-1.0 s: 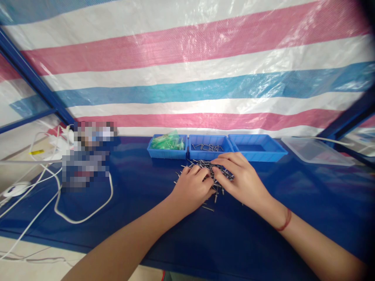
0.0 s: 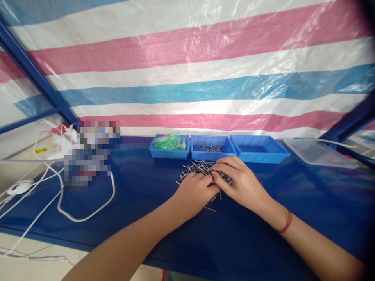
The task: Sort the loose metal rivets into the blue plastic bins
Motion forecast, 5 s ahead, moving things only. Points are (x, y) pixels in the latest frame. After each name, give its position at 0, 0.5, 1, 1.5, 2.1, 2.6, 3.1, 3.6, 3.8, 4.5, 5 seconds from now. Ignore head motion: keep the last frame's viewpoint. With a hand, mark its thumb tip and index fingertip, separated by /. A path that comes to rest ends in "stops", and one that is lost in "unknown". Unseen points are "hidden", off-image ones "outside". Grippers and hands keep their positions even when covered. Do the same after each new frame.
metal rivet: hidden hidden (208, 167) (212, 167) (213, 170) (216, 151) hidden hidden hidden hidden hidden
left hand: (214, 191)/(214, 190) (215, 191)/(212, 190) (207, 169)/(211, 165) (210, 169)/(213, 167) (216, 176)/(214, 178) (209, 168)/(210, 167) (209, 208)/(208, 199) (211, 195)/(208, 193) (212, 189)/(208, 189) (208, 168)/(210, 169) (210, 170)/(213, 169)
right hand: (215, 174)/(211, 173) (215, 174)/(213, 177) (211, 176)/(207, 174) (214, 170)/(215, 172) (216, 173)/(213, 171) (221, 157)/(218, 157) (223, 164)/(220, 153) (213, 179)/(206, 168) (214, 178)/(207, 171) (209, 176)/(203, 176) (210, 174)/(204, 175)

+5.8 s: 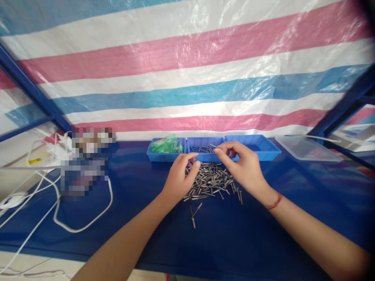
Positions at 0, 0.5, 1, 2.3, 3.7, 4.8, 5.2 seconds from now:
metal rivet: (167, 235) (167, 235) (167, 235) hidden (208, 166) hidden hidden
left hand: (199, 164)/(200, 156) (172, 149)/(179, 146) (163, 144)/(173, 146) (200, 171)/(200, 177) (204, 170)/(206, 167) (196, 205)/(195, 208) (193, 198)/(196, 201)
right hand: (218, 150)/(219, 153) (188, 207)/(184, 207) (153, 221)/(151, 216) (211, 189)/(211, 194) (214, 167)/(214, 168) (224, 192)/(227, 197) (226, 192)/(229, 196)

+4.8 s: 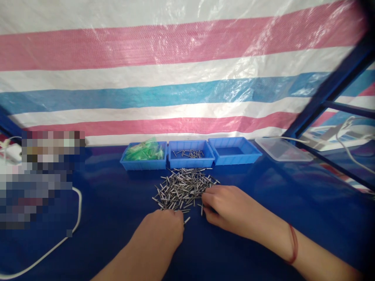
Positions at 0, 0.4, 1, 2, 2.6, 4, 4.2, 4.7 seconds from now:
metal rivet: hidden hidden (192, 182) (193, 185) (197, 145) hidden hidden hidden
left hand: (176, 225)/(176, 229) (173, 216)/(176, 219) (186, 183)/(190, 181) (191, 186)/(195, 186) (187, 186)/(192, 178) (194, 187)/(191, 191) (196, 186)/(191, 193) (198, 191)/(198, 191)
right hand: (207, 206)/(210, 212) (210, 205)/(212, 211) (198, 184)/(199, 195) (191, 192)/(194, 195) (199, 154)/(198, 156) (194, 192)/(195, 191) (195, 192)/(195, 192) (199, 188)/(192, 186)

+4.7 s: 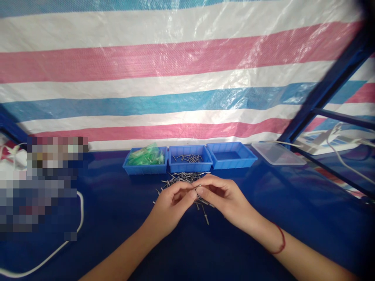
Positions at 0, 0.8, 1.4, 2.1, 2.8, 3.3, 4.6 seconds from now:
left hand: (198, 194)/(198, 194) (195, 209)/(195, 203) (190, 209)/(185, 206) (182, 201)/(180, 203) (191, 192)/(191, 189) (189, 189)/(190, 187) (193, 202)/(192, 201)
right hand: (198, 191)/(192, 189) (202, 176)/(199, 167) (206, 196)/(202, 201) (201, 199)/(196, 202) (196, 193)/(195, 199) (195, 193)/(198, 192) (198, 196)/(196, 200)

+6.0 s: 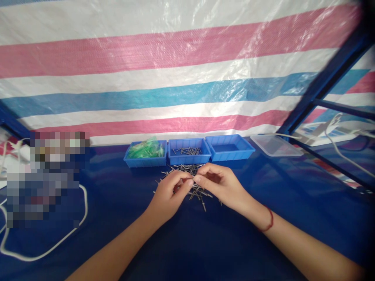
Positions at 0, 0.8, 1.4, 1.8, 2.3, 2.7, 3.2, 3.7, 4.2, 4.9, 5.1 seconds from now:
left hand: (190, 182)/(192, 181) (192, 198)/(187, 197) (185, 189)/(183, 191) (191, 196)/(187, 196) (191, 195)/(187, 194) (188, 183)/(187, 186) (188, 181)/(188, 173) (187, 179)/(189, 178) (189, 182)/(192, 183) (198, 202)/(199, 199) (202, 206)/(196, 202)
right hand: (196, 178)/(198, 181) (202, 167)/(197, 165) (194, 184)/(193, 186) (195, 184)/(195, 189) (194, 186)/(193, 191) (192, 185)/(192, 191) (192, 181)/(190, 188) (191, 182)/(189, 183) (194, 179)/(196, 181) (205, 165)/(201, 161) (202, 170)/(198, 167)

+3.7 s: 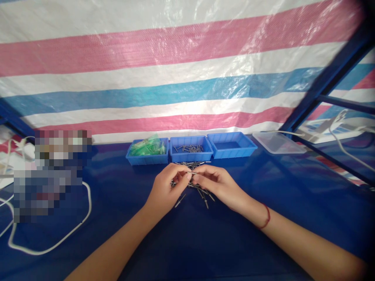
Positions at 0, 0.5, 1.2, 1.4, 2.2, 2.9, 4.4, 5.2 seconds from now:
left hand: (189, 176)/(191, 175) (191, 179)/(193, 180) (200, 199)/(200, 196) (204, 202)/(198, 199) (190, 176)/(193, 176) (188, 175)/(192, 171) (208, 207)/(211, 199) (198, 197)/(193, 176)
right hand: (193, 179)/(191, 180) (196, 176)/(198, 177) (207, 162)/(203, 158) (204, 167)/(200, 164) (193, 177)/(193, 188) (195, 179)/(193, 174) (228, 188)/(216, 193) (207, 188)/(204, 190)

